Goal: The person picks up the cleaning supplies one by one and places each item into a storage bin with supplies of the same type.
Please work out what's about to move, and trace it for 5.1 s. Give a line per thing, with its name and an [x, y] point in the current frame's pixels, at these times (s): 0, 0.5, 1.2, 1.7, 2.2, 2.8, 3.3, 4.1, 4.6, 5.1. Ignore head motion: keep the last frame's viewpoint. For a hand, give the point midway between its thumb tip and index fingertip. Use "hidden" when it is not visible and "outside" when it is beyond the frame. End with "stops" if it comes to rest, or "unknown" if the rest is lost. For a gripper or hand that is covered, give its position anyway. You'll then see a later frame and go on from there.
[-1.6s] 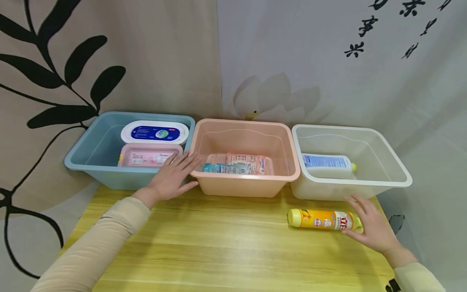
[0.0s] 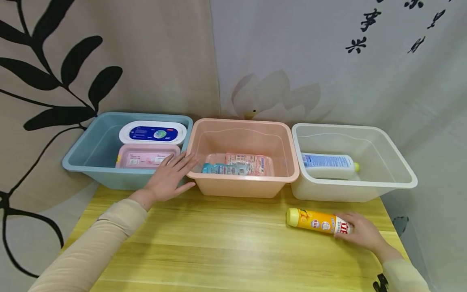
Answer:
yellow dish soap bottle: [325, 223] [327, 225] [334, 219] [348, 206] [357, 187] [356, 165] [352, 156] [350, 155] [348, 156] [337, 160]
right hand: [330, 225] [332, 225] [344, 220] [360, 208] [369, 189] [368, 169] [365, 160] [361, 159] [354, 159] [342, 160]

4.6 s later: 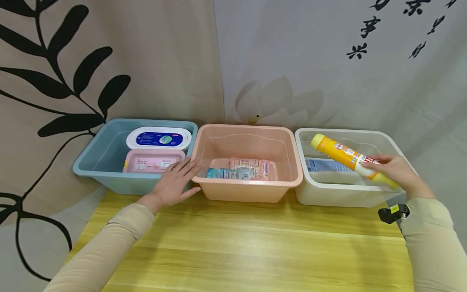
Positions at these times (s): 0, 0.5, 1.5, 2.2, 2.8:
yellow dish soap bottle: [352, 160] [341, 163] [331, 167] [330, 167] hidden
right hand: [358, 162] [346, 164] [336, 169] [342, 166] unknown

